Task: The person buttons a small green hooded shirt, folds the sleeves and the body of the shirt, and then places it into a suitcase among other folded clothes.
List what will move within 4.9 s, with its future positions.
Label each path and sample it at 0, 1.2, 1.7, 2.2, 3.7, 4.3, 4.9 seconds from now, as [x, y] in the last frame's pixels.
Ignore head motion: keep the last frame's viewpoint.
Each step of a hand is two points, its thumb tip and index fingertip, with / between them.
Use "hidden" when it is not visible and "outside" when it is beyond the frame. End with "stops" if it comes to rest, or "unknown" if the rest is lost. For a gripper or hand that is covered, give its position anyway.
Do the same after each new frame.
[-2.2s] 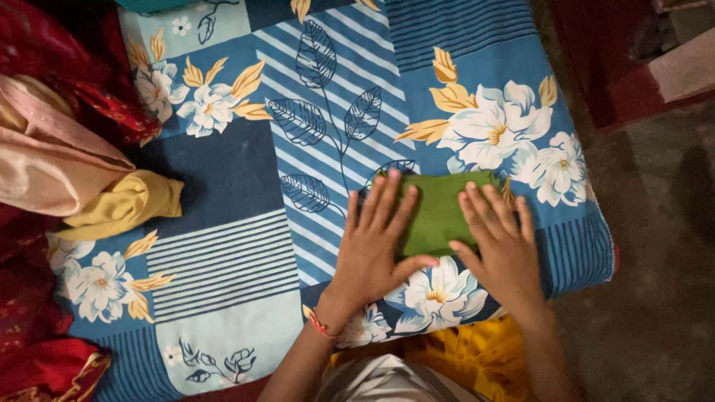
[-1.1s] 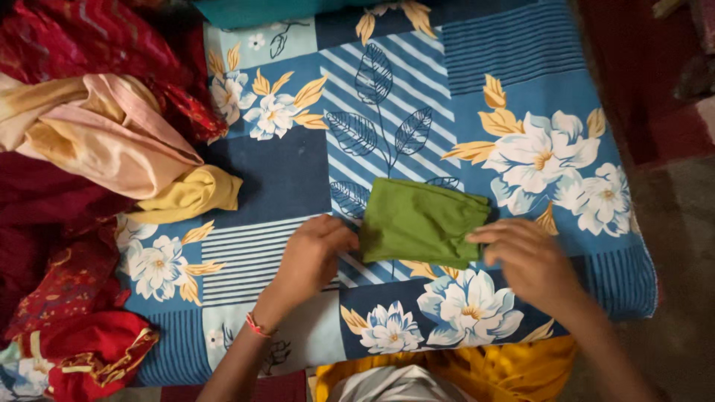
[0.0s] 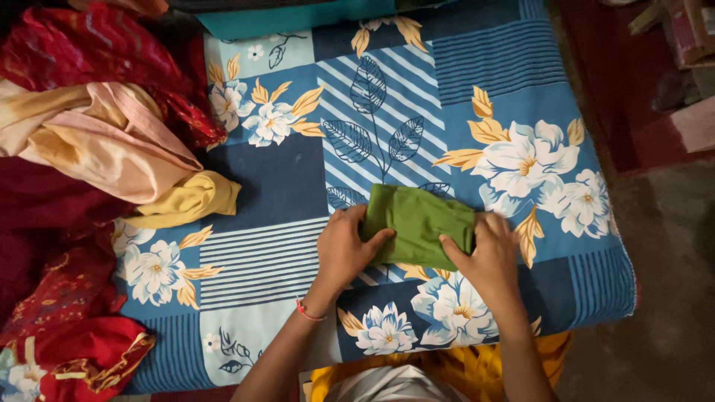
folded green garment: [419, 226] outside outside outside hidden hidden hidden
left hand: [390, 232]/[367, 208] outside outside outside outside outside outside
right hand: [442, 238]/[463, 226] outside outside outside outside outside outside

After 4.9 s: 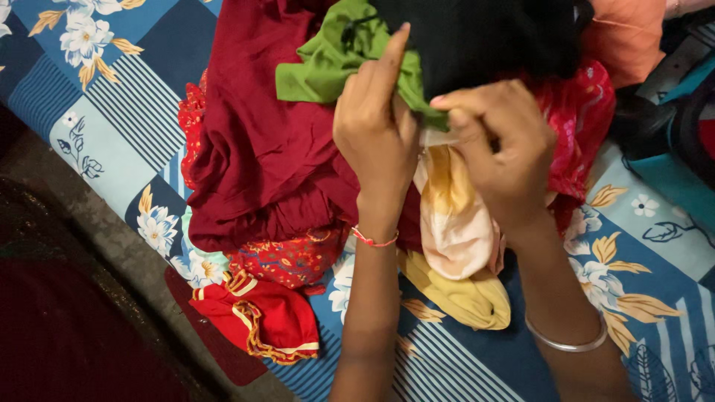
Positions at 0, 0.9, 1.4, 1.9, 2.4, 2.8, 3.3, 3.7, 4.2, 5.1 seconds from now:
small green hooded shirt: [349, 56] [559, 173] outside outside [714, 393] outside outside outside outside outside
left hand: [394, 91]/[400, 26] [501, 149]/[496, 61] [675, 345]/outside outside [617, 393]/[634, 389] outside outside outside outside [631, 401]/[644, 375]
right hand: [454, 109]/[446, 105] [655, 187]/[614, 159] outside outside outside outside outside outside outside [655, 388]/[693, 368]

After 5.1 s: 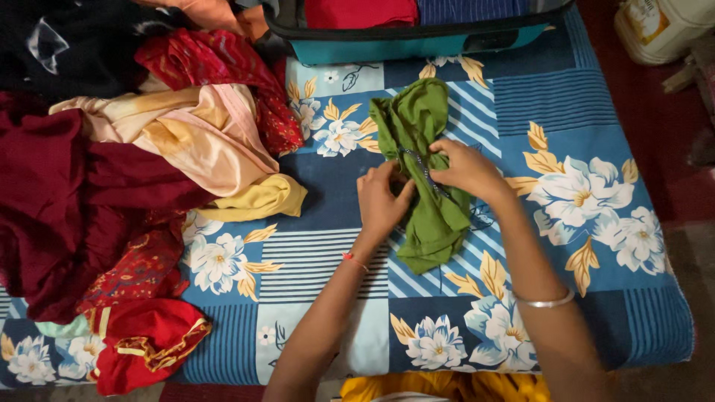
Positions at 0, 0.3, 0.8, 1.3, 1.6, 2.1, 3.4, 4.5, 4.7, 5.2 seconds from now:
small green hooded shirt: [425, 176] [427, 176] [422, 175] [417, 171] [420, 158] [419, 159] [418, 174] stops
left hand: [414, 182]/[400, 162] [403, 168]/[395, 156] [397, 162]/[386, 153] [382, 154]/[379, 146] [374, 155]/[375, 146] [368, 154]/[368, 144] [375, 166]/[375, 165] [385, 162]/[391, 167] stops
right hand: [431, 169]/[434, 143] [423, 163]/[427, 134] [426, 144]/[433, 141] [429, 139]/[425, 134] [399, 173]/[392, 162] [401, 173]/[402, 169] [415, 154]/[416, 148] [401, 163]/[407, 157] [399, 165]/[407, 156] [398, 171]/[406, 159]

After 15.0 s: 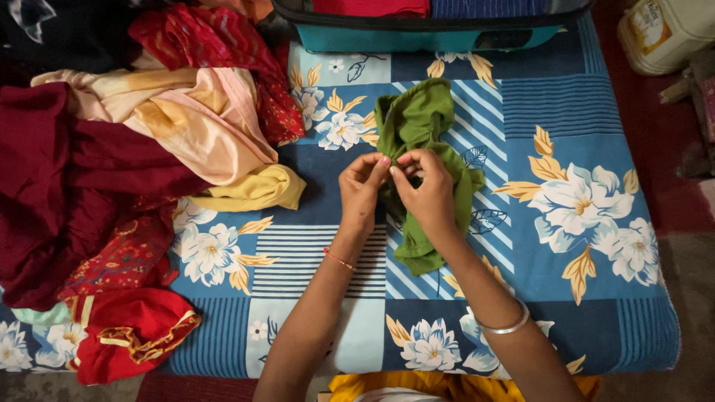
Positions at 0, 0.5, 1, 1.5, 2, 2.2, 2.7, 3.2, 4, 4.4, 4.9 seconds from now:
left hand: [386, 161]/[387, 159] [393, 163]/[394, 154] [399, 166]/[402, 156] [394, 167]/[399, 157] [394, 167]/[407, 149] [397, 168]/[407, 150] [398, 166]/[399, 157] [392, 164]/[392, 157] [392, 162]/[394, 155] [388, 161]/[388, 155] [390, 161]/[390, 160]
right hand: [393, 167]/[404, 160] [399, 168]/[406, 156] [421, 157]/[415, 150] [402, 163]/[415, 150] [421, 160]/[424, 147] [426, 158]/[428, 152] [409, 165]/[416, 153] [406, 169]/[407, 154] [406, 166]/[407, 159] [397, 169]/[403, 164] [398, 166]/[404, 161]

